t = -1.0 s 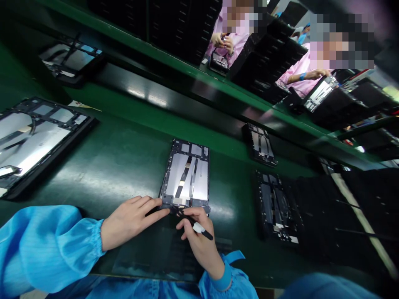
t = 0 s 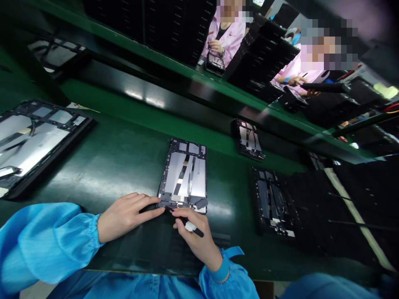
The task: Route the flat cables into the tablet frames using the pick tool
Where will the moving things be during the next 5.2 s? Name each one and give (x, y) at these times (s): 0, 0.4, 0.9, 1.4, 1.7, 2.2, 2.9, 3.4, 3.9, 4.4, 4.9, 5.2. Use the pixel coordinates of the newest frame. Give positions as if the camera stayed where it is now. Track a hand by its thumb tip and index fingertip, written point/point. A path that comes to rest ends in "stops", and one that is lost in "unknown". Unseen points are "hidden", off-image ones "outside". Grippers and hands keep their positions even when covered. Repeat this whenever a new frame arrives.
open tablet frame with flat cables: (185, 174) (183, 175) (183, 175) (183, 175) (184, 173) (183, 173) (183, 173) (183, 174) (185, 174) (185, 173) (151, 150) (139, 80)
black pick tool with white band: (190, 226) (197, 226) (182, 230) (196, 196) (189, 188) (187, 188) (188, 188) (198, 196) (199, 196) (202, 196) (185, 171) (212, 152)
left hand: (146, 208)/(164, 207) (144, 249)/(159, 252) (152, 250)/(163, 252) (150, 218)/(162, 216) (152, 212)/(162, 209) (153, 211)/(161, 209) (148, 211)/(165, 208) (148, 210)/(165, 208) (147, 210)/(169, 206) (151, 210)/(171, 207) (156, 185)/(161, 176) (142, 112)/(148, 108)
right hand: (177, 220)/(170, 217) (181, 224)/(179, 227) (167, 234)/(171, 238) (183, 196)/(188, 199) (173, 190)/(180, 193) (172, 189)/(179, 193) (173, 189)/(179, 193) (186, 194)/(189, 199) (186, 194)/(190, 200) (194, 190)/(196, 198) (177, 165)/(170, 164) (212, 149)/(210, 145)

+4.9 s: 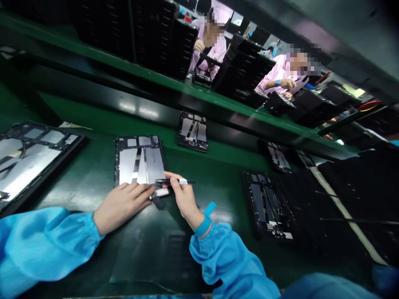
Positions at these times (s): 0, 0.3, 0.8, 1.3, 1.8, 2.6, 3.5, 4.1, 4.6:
open tablet frame with flat cables: (140, 166) (127, 103) (106, 104) stops
open tablet frame with flat cables: (193, 131) (193, 131) (185, 138) (176, 193) (178, 193) (176, 193) stops
black pick tool with white band: (178, 182) (205, 161) (207, 158) (212, 227) (175, 231) (170, 230) (167, 232) (182, 240) (192, 240)
left hand: (150, 198)/(155, 189) (135, 127)/(140, 123) (171, 147)/(169, 141) (149, 226)/(154, 199) (158, 221)/(160, 223) (154, 227)/(152, 230) (134, 232)/(158, 226) (139, 231)/(157, 225) (136, 231)/(155, 227)
right hand: (170, 177)/(164, 176) (204, 158)/(202, 153) (204, 153)/(208, 149) (199, 232)/(202, 213) (165, 224)/(160, 216) (166, 226)/(156, 215) (168, 227)/(155, 213) (170, 235)/(166, 232) (178, 233)/(173, 231)

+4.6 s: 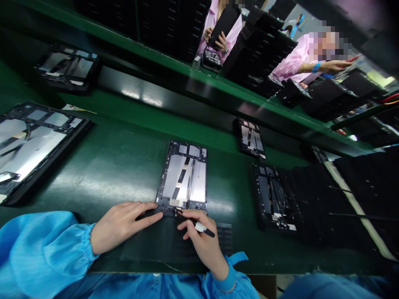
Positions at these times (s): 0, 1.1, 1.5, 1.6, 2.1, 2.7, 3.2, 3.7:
black pick tool with white band: (199, 226) (184, 238) (200, 215) (197, 201) (185, 191) (186, 191) (188, 192) (199, 200)
left hand: (144, 215)/(162, 212) (150, 259)/(165, 258) (154, 259)/(166, 260) (154, 247)/(167, 244) (153, 218)/(159, 214) (153, 217)/(159, 213) (143, 214)/(163, 212) (145, 214)/(162, 212)
right hand: (185, 219)/(180, 217) (168, 243)/(172, 245) (185, 216)/(187, 220) (181, 203)/(186, 206) (168, 194)/(176, 197) (168, 194)/(175, 198) (174, 194)/(179, 197) (185, 199)/(188, 203)

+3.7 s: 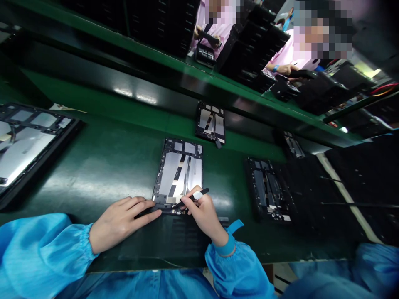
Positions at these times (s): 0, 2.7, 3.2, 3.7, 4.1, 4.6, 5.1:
open tablet frame with flat cables: (179, 176) hidden hidden (92, 74) stops
open tablet frame with flat cables: (211, 123) hidden (191, 170) (182, 165) (178, 173) stops
black pick tool with white band: (195, 197) hidden (198, 190) (205, 213) (206, 201) (200, 210) (192, 200)

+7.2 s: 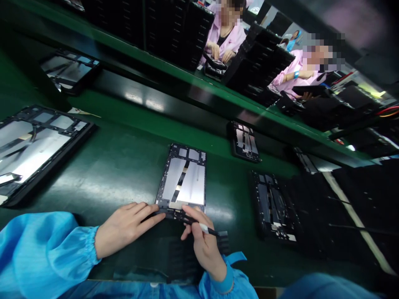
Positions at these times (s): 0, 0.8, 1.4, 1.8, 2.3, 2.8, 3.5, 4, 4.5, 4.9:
black pick tool with white band: (202, 228) (200, 228) (195, 226) (194, 229) (184, 229) (189, 198) (185, 195) (186, 195) (196, 199) (197, 204)
left hand: (146, 218)/(165, 213) (143, 219)/(161, 215) (147, 238)/(165, 233) (146, 250)/(159, 250) (145, 247)/(162, 250) (149, 223)/(160, 220) (150, 217)/(159, 216) (150, 217)/(159, 215) (143, 219)/(161, 215) (144, 219)/(161, 214)
right hand: (190, 219)/(178, 209) (187, 221)/(180, 219) (178, 224)/(176, 219) (177, 231)/(177, 232) (169, 231)/(171, 237) (175, 199)/(179, 204) (169, 197)/(175, 201) (170, 196)/(176, 201) (180, 198)/(183, 204) (183, 203)/(184, 208)

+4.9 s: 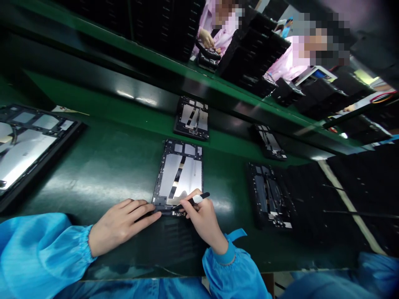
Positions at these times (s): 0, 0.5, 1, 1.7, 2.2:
black pick tool with white band: (195, 200) (196, 200) (196, 201) (194, 201) (215, 208)
left hand: (141, 218)/(159, 212) (141, 217)/(161, 212) (142, 216)/(160, 212) (148, 216)/(168, 210) (160, 217)/(169, 208)
right hand: (181, 200)/(182, 204) (181, 200)/(183, 204) (182, 200)/(183, 205) (182, 199)/(184, 205) (201, 200)/(201, 205)

